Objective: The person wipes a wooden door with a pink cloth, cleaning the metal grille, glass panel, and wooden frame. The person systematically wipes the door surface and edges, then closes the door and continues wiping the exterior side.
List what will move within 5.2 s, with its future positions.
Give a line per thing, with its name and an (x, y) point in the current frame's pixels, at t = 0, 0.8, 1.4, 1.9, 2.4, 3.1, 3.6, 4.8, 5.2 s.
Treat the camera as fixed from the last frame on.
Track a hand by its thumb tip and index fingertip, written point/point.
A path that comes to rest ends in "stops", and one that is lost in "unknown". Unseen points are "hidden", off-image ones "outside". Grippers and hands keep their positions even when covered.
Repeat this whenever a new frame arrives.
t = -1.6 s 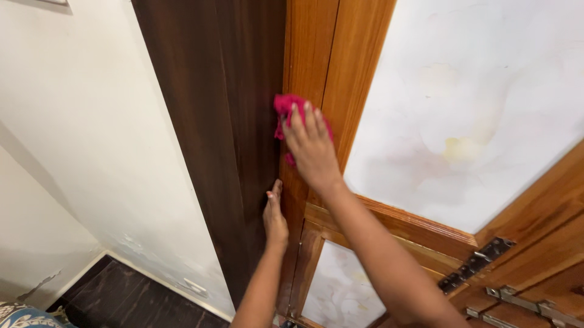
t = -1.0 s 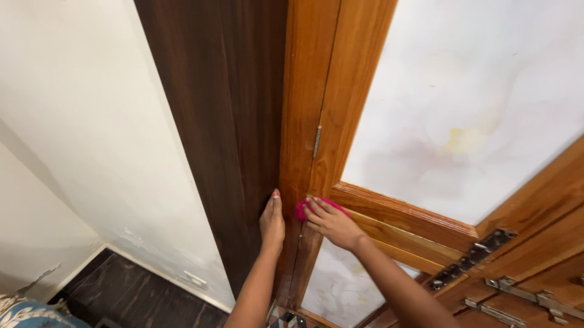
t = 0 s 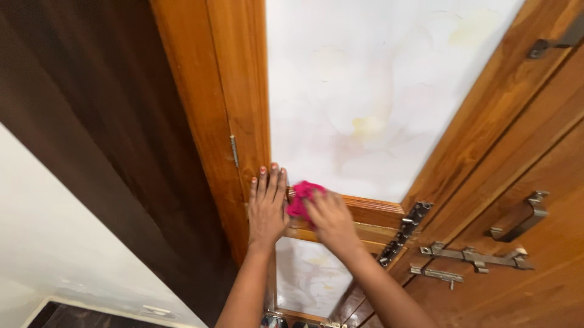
pink cloth: (306, 200) (341, 206) (307, 205) (397, 218) (419, 167) (491, 141) (429, 211) (348, 233) (319, 225)
left hand: (283, 199)/(279, 168) (296, 207)/(282, 178) (298, 212)/(285, 180) (327, 197)/(309, 163) (379, 171)/(372, 130) (429, 190)/(439, 148) (418, 232)/(419, 196) (329, 240)/(337, 234) (298, 237)/(307, 221)
right hand: (319, 216)/(311, 198) (355, 223)/(346, 204) (313, 224)/(310, 205) (405, 208)/(415, 179) (411, 178)/(414, 158) (475, 153)/(486, 129) (429, 234)/(430, 208) (355, 251)/(350, 232) (330, 249)/(326, 231)

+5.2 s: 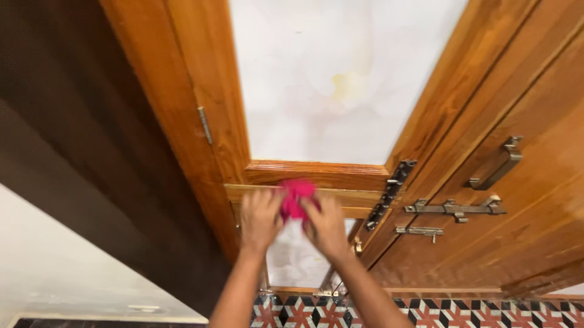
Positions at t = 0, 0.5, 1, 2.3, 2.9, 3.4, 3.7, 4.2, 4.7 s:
pink cloth: (296, 197) (278, 180) (270, 217) (348, 207) (213, 192) (211, 218) (203, 189) (204, 192) (284, 210)
left hand: (275, 213)/(283, 195) (267, 188)/(272, 177) (263, 224)/(268, 214) (329, 220)/(335, 207) (206, 211)/(201, 195) (213, 239)/(202, 221) (217, 222)/(198, 199) (192, 224)/(190, 212) (241, 236)/(212, 213)
right hand: (309, 219)/(303, 202) (283, 190)/(283, 182) (281, 227)/(277, 216) (351, 228)/(346, 208) (228, 211)/(213, 191) (222, 232)/(203, 221) (211, 209)/(196, 199) (205, 211)/(191, 197) (299, 226)/(277, 220)

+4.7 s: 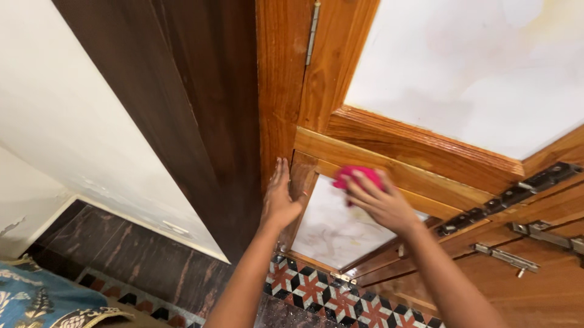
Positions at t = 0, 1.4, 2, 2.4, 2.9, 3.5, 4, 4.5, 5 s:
pink cloth: (358, 180) (342, 184) (338, 211) (285, 153) (279, 190) (273, 188) (326, 183) (324, 206) (360, 203)
left hand: (304, 192)/(281, 157) (300, 208)/(291, 167) (278, 224)/(273, 185) (281, 205)/(258, 175) (270, 207)/(259, 192) (249, 195)/(258, 193) (291, 206)/(278, 175) (304, 213)/(289, 181) (323, 221)/(337, 188)
right hand: (369, 204)/(347, 189) (337, 199)/(328, 181) (326, 224)/(313, 206) (284, 169)/(278, 153) (282, 204)/(271, 190) (276, 204)/(262, 186) (321, 201)/(316, 190) (327, 221)/(316, 209) (363, 220)/(356, 207)

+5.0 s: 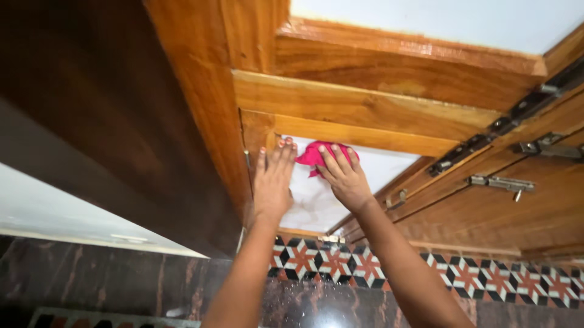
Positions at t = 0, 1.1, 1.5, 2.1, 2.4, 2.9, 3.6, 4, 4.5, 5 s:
pink cloth: (324, 156) (358, 215) (383, 156) (368, 169) (356, 181) (369, 128) (319, 175) (319, 101) (298, 141) (284, 170)
left hand: (284, 185)/(293, 143) (358, 206)/(343, 185) (379, 171)/(396, 154) (359, 186)/(369, 178) (346, 193)/(357, 185) (358, 147)/(378, 133) (312, 181)/(313, 177) (306, 120)/(319, 102) (289, 160)/(296, 150) (274, 180)/(282, 168)
right hand: (331, 174)/(320, 161) (375, 205)/(378, 190) (405, 174)/(408, 155) (373, 186)/(377, 174) (365, 196)/(365, 183) (392, 149)/(396, 129) (333, 188)/(329, 175) (346, 116)/(337, 92) (316, 157)/(308, 141) (307, 178)/(297, 163)

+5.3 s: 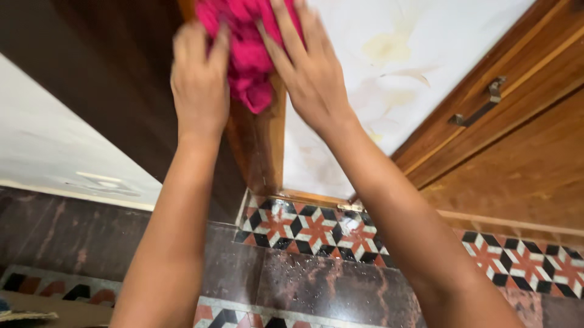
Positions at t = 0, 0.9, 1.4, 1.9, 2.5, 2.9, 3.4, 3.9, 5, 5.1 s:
pink cloth: (246, 44) (259, 132) (353, 54) (324, 132) (413, 93) (403, 112) (378, 161) (371, 165) (343, 153) (336, 164)
left hand: (221, 64)/(224, 36) (248, 150)/(250, 136) (318, 86)/(324, 63) (303, 148)/(312, 133) (371, 123)/(379, 97) (382, 140)/(392, 124) (358, 178)/(364, 171) (353, 170)/(360, 158) (322, 166)/(329, 157) (315, 174)/(320, 165)
right hand: (293, 67)/(274, 34) (285, 150)/(276, 137) (381, 85)/(374, 61) (346, 149)/(334, 129) (429, 116)/(431, 93) (404, 134)/(409, 119) (377, 180)/(379, 164) (384, 177)/(381, 166) (362, 175)/(355, 158) (362, 185)/(350, 168)

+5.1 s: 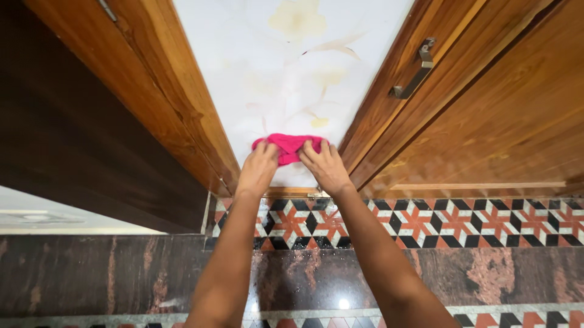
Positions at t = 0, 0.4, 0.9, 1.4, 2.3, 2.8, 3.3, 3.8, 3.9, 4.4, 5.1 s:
pink cloth: (289, 148) (250, 22) (254, 90) (256, 130) outside outside outside outside outside outside outside
left hand: (271, 161)/(275, 152) (212, 62)/(219, 23) (235, 108)/(242, 80) (236, 144)/(245, 118) (247, 5)/outside outside outside outside outside outside (129, 3)/outside
right hand: (317, 164)/(303, 150) (295, 56)/(277, 19) (282, 112)/(262, 83) (285, 149)/(270, 133) outside outside outside outside (309, 3)/outside outside (226, 8)/outside

